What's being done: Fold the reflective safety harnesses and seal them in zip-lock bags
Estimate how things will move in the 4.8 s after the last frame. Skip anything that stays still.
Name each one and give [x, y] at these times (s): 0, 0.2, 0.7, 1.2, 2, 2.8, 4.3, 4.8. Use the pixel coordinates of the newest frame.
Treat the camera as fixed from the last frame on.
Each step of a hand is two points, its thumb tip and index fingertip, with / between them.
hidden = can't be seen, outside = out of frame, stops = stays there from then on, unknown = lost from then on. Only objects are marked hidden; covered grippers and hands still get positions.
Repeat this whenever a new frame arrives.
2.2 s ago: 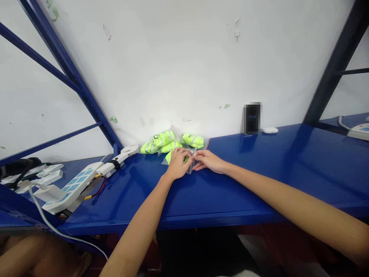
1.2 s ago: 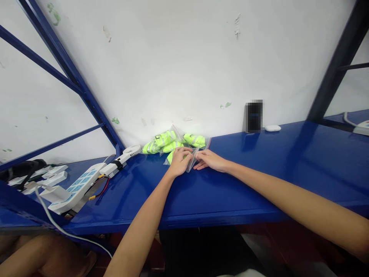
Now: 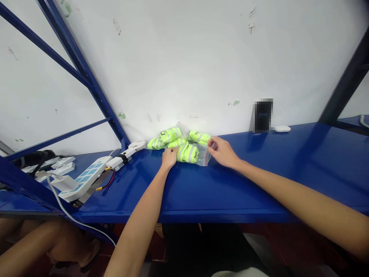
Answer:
neon yellow reflective harness: [188, 154] [189, 155] [192, 155] [198, 152] [202, 147] [234, 136] [233, 132] [233, 132]
clear zip-lock bag: [193, 155] [193, 156] [194, 154] [198, 153] [188, 149] [180, 153] [147, 164] [148, 163]
left hand: [178, 147]/[178, 155] [178, 148]/[178, 153] [179, 149]/[177, 154] [186, 147]/[184, 148] [177, 143]/[172, 141] [161, 146]/[160, 145] [172, 154]/[161, 151] [170, 148]/[170, 146]
right hand: [210, 149]/[209, 148] [210, 149]/[211, 150] [205, 152]/[208, 160] [205, 153]/[208, 152] [211, 146]/[214, 141] [243, 131]/[247, 131] [214, 153]/[208, 144] [214, 153]/[210, 154]

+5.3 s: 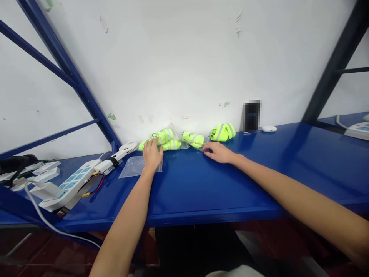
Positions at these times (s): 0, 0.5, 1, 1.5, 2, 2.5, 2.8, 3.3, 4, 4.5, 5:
neon yellow reflective harness: [194, 140] [195, 140] [193, 140] [192, 143] [192, 142] [183, 159] [184, 156] [183, 155] [179, 156] [175, 156] [175, 157]
clear zip-lock bag: [195, 141] [196, 141] [195, 141] [194, 145] [194, 143] [192, 156] [191, 154] [187, 154] [184, 158] stops
left hand: [161, 147]/[159, 137] [167, 148]/[167, 145] [177, 154]/[180, 154] [178, 154]/[181, 153] [177, 152]/[180, 151] [172, 146]/[175, 148] [169, 145]/[173, 149] [182, 142]/[187, 152] [196, 158]/[192, 162] [194, 156]/[191, 160] [193, 157]/[189, 162]
right hand: [206, 153]/[201, 153] [205, 152]/[202, 153] [206, 152]/[203, 147] [203, 152]/[198, 150] [202, 145]/[199, 146] [205, 147]/[203, 148] [207, 144]/[205, 144] [195, 149]/[194, 145] [197, 150]/[204, 155] [197, 155]/[200, 161] [194, 156]/[195, 163]

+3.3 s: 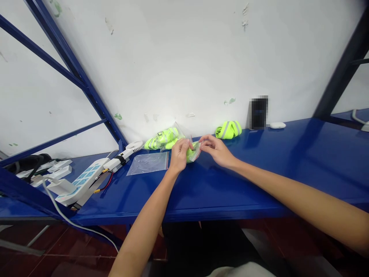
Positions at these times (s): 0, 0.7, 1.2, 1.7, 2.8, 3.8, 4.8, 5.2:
neon yellow reflective harness: [192, 152] [186, 153] [184, 153] [184, 153] [191, 152] [192, 153] [196, 153] [201, 152]
left hand: [188, 140]/[193, 150] [202, 156]/[198, 160] [200, 154]/[197, 158] [199, 155]/[195, 160] [191, 147]/[191, 154] [179, 146]/[179, 155] [180, 146]/[177, 145] [192, 151]/[186, 147]
right hand: [201, 146]/[200, 143] [203, 148]/[210, 153] [203, 153]/[205, 159] [200, 154]/[200, 160] [208, 154]/[210, 157] [202, 156]/[207, 157] [204, 147]/[203, 145] [205, 145]/[208, 140]

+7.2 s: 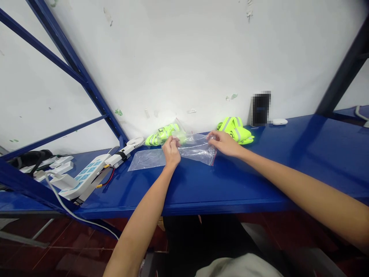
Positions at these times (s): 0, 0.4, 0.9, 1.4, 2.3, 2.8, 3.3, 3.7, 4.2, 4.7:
clear zip-lock bag: [197, 148] [198, 143] [199, 144] [192, 146] [153, 157] [153, 156] [147, 159] stops
neon yellow reflective harness: [168, 131] [168, 131] [168, 131] [168, 131] [167, 129] [179, 142] [197, 160] stops
clear zip-lock bag: [171, 129] [171, 129] [171, 129] [171, 129] [169, 128] [182, 141] [199, 159] [196, 161] stops
left hand: [174, 141]/[180, 142] [176, 138]/[178, 140] [173, 137]/[181, 145] [168, 135]/[170, 140] [156, 154]/[155, 151] [155, 150]/[156, 147] [216, 146]/[206, 154] [208, 145]/[205, 152] stops
right hand: [210, 141]/[206, 140] [214, 131]/[215, 127] [216, 128]/[216, 127] [211, 132]/[211, 130] [177, 122]/[178, 121] unknown

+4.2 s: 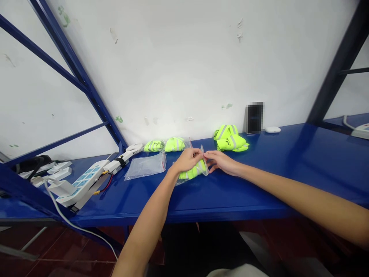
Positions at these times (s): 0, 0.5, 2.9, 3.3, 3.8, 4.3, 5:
left hand: [204, 155]/[204, 161] [205, 155]/[202, 162] [184, 155]/[183, 161] [193, 164]/[193, 158] [192, 165]/[194, 153] [193, 165]/[194, 153] [196, 169]/[195, 155]
right hand: [203, 154]/[206, 161] [204, 156]/[205, 161] [190, 214]/[188, 211] [213, 159]/[210, 159] [206, 157]/[206, 163] [203, 167]/[199, 161] [200, 169]/[201, 165]

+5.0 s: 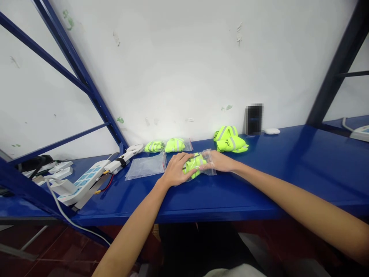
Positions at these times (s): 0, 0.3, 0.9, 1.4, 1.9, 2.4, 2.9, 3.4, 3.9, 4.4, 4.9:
neon yellow reflective harness: [195, 165] [196, 165] [199, 162] [202, 154] [204, 145] [204, 132] [200, 138] [198, 140] [202, 140] stops
clear zip-lock bag: [198, 165] [199, 165] [199, 164] [196, 161] [186, 166] [139, 150] [149, 161] [150, 165] [151, 165] [152, 168] [146, 166]
zip-lock bag with yellow harness: [176, 145] [176, 145] [176, 145] [176, 145] [176, 145] [176, 145] [176, 145] [176, 145] [175, 145] [181, 152] [185, 156]
left hand: [196, 170]/[195, 155] [198, 174]/[197, 157] [199, 176]/[197, 151] [194, 170]/[192, 148] [180, 157]/[177, 147] [131, 136]/[135, 141] [146, 158]/[148, 154] [159, 166]/[152, 159] [160, 167]/[154, 161] [149, 161]/[147, 157] [161, 165]/[158, 159]
right hand: [199, 170]/[201, 166] [201, 170]/[200, 165] [201, 164]/[200, 162] [210, 154]/[208, 151] [211, 148]/[212, 145] [207, 129]/[212, 123] [201, 134]/[200, 131] [196, 139]/[198, 138] [184, 153]/[181, 144] [191, 156]/[188, 154] [199, 162]/[193, 158]

